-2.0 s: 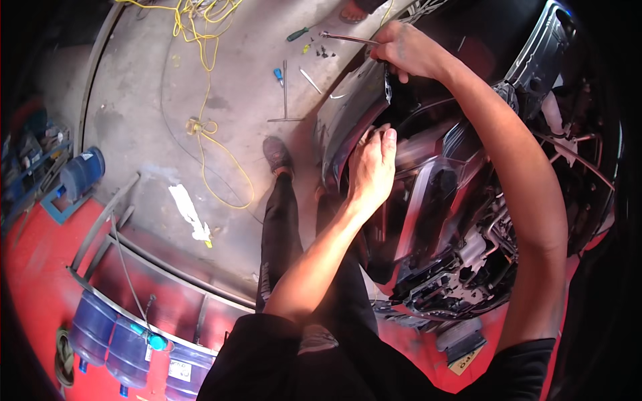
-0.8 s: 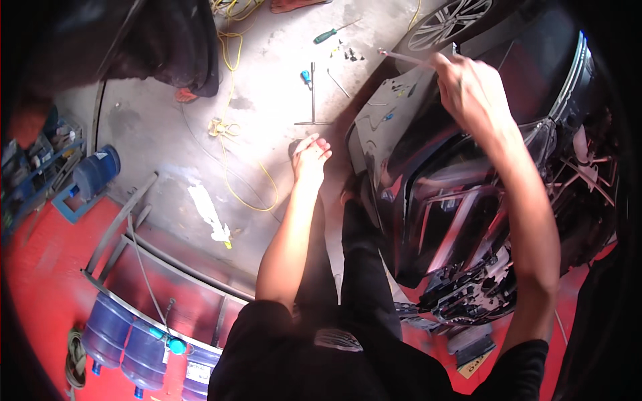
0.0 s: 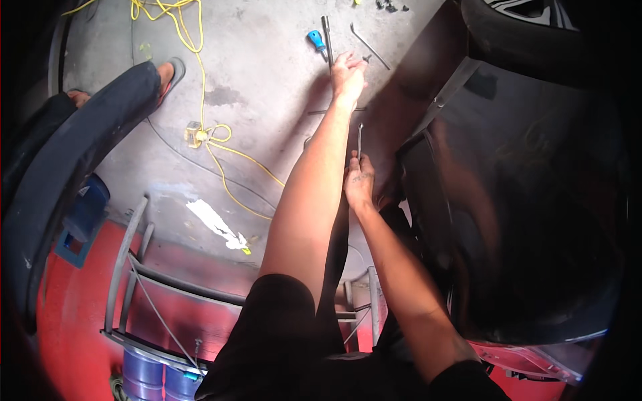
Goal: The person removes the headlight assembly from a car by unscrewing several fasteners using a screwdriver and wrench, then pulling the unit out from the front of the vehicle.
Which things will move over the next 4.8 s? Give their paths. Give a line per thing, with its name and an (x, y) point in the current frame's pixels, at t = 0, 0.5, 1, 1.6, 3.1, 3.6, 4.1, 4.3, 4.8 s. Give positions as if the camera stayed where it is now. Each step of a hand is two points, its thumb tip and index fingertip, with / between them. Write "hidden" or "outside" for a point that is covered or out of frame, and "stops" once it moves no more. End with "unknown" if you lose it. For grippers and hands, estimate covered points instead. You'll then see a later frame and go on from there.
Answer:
small silver wrench: (360, 143) (378, 68) (378, 68) (378, 68) hidden hidden hidden hidden hidden
T-handle socket wrench: (330, 58) (332, 70) (333, 261) outside outside outside (477, 396) (479, 393) (500, 383)
left hand: (360, 64)/(358, 58) (337, 93)/(329, 93) (329, 239)/(330, 246) (368, 393)/(365, 392) (462, 358)/(477, 356) (472, 357)/(493, 341) stops
right hand: (353, 158)/(349, 154) (366, 140)/(382, 124) (339, 297)/(352, 265) outside outside outside outside/(485, 400) outside/(486, 396) (494, 397)/(498, 390)

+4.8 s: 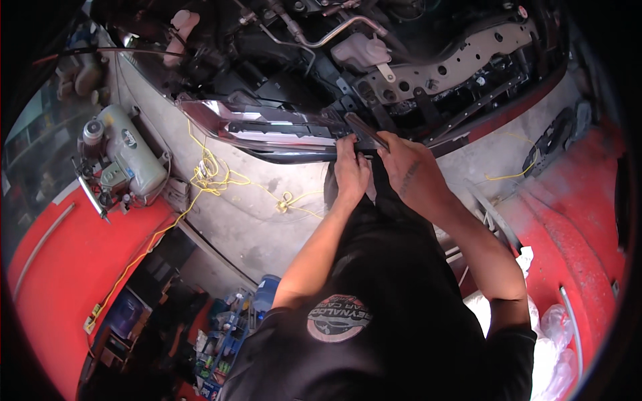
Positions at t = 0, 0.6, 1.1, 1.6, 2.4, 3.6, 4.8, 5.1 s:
T-handle socket wrench: (373, 136) (377, 117) (382, 111) (382, 138) (388, 157) (362, 134) (355, 137) (351, 118)
left hand: (359, 155)/(355, 135) (361, 153)/(357, 133) (367, 149)/(361, 132) (369, 149)/(363, 131) (369, 147)/(363, 127) (359, 153)/(357, 129) stops
right hand: (386, 148)/(383, 140) (385, 138)/(389, 134) (387, 124)/(392, 129) (405, 133)/(399, 124) (398, 143)/(400, 119) (404, 149)/(375, 118) (387, 145)/(381, 135) (380, 138)/(360, 130)

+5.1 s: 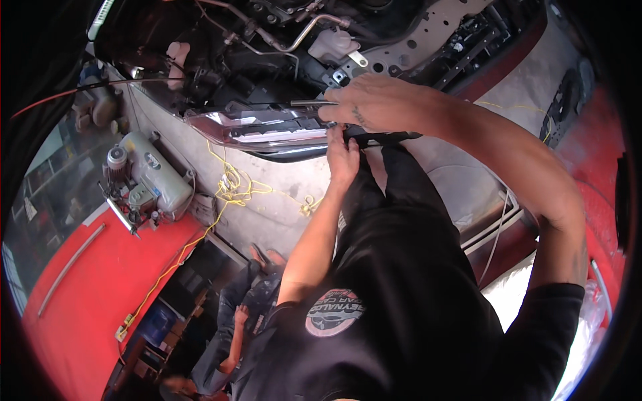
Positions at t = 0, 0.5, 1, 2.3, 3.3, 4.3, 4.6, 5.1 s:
T-handle socket wrench: (319, 103) (339, 99) (347, 132) (339, 117) (348, 119) (361, 114) (361, 99) (345, 139)
right hand: (349, 115)/(330, 113) (365, 127)/(356, 122) (369, 118)/(353, 110) (367, 131)/(347, 124) (377, 113)/(339, 107) (374, 131)/(348, 118) (374, 135)/(354, 117) (363, 121)/(348, 113)

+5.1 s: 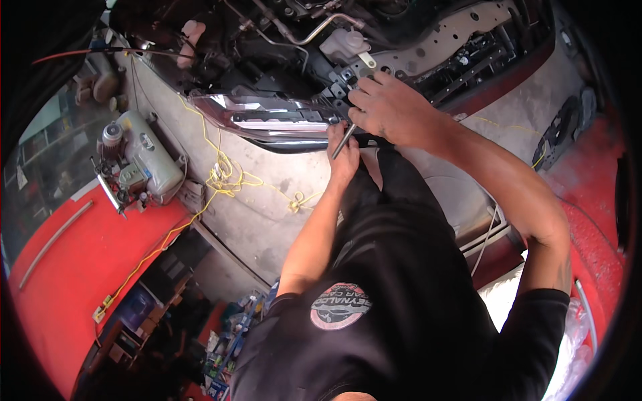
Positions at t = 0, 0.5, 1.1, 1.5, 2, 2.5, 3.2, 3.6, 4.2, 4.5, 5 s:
T-handle socket wrench: (349, 133) (339, 108) (356, 92) (333, 110) (368, 113) (349, 122) (353, 102) (333, 116) (321, 99) (363, 124) (353, 104)
right hand: (369, 118)/(355, 108) (367, 126)/(351, 118) (362, 127)/(349, 112) (367, 120)/(342, 101) (364, 129)/(367, 113) (373, 114)/(359, 106) (366, 110)/(358, 108) (363, 113)/(343, 112) (362, 106)/(346, 107) (358, 105)/(347, 101) (360, 105)/(349, 102)

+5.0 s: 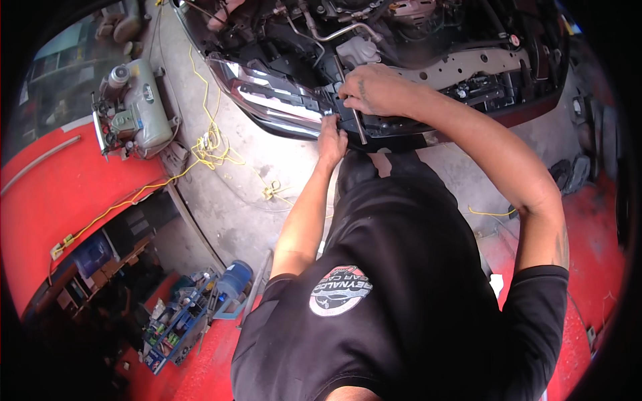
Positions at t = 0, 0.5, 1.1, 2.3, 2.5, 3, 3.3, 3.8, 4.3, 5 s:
T-handle socket wrench: (350, 100) (335, 106) (349, 97) (338, 119) (342, 83) (331, 113) (332, 101) (351, 97) (338, 115) (333, 110)
right hand: (356, 102)/(348, 98) (354, 111)/(338, 112) (355, 114)/(355, 109) (358, 109)/(355, 106) (356, 107)/(349, 104) (354, 112)/(355, 108) (348, 115)/(340, 112) (353, 126)/(350, 119) (355, 104)/(348, 99) (355, 106)/(344, 102)

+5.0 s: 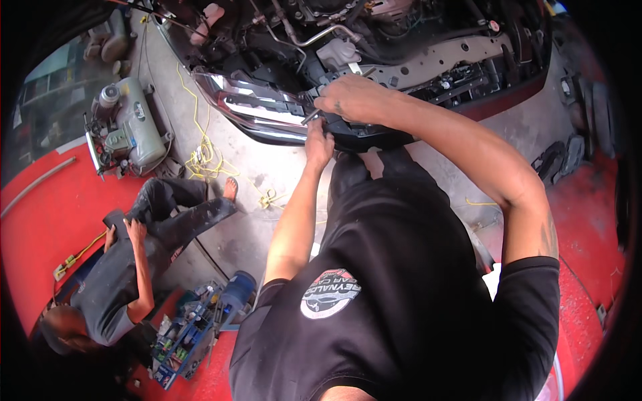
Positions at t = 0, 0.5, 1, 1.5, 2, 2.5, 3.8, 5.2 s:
T-handle socket wrench: (316, 113) (393, 73) (456, 78) (433, 60) (429, 66) (433, 64) (423, 57) (423, 57)
left hand: (327, 134)/(323, 119) (325, 136)/(320, 121) (322, 137)/(317, 122) (322, 137)/(316, 124) (325, 137)/(320, 124) (328, 136)/(322, 123) (329, 139)/(324, 125) (312, 112)/(326, 107)
right hand: (337, 107)/(326, 105) (426, 61)/(416, 43) (477, 74)/(475, 65) (458, 45)/(459, 40) (455, 46)/(455, 39) (460, 45)/(460, 38) (378, 132)/(371, 126) (338, 138)/(335, 116)

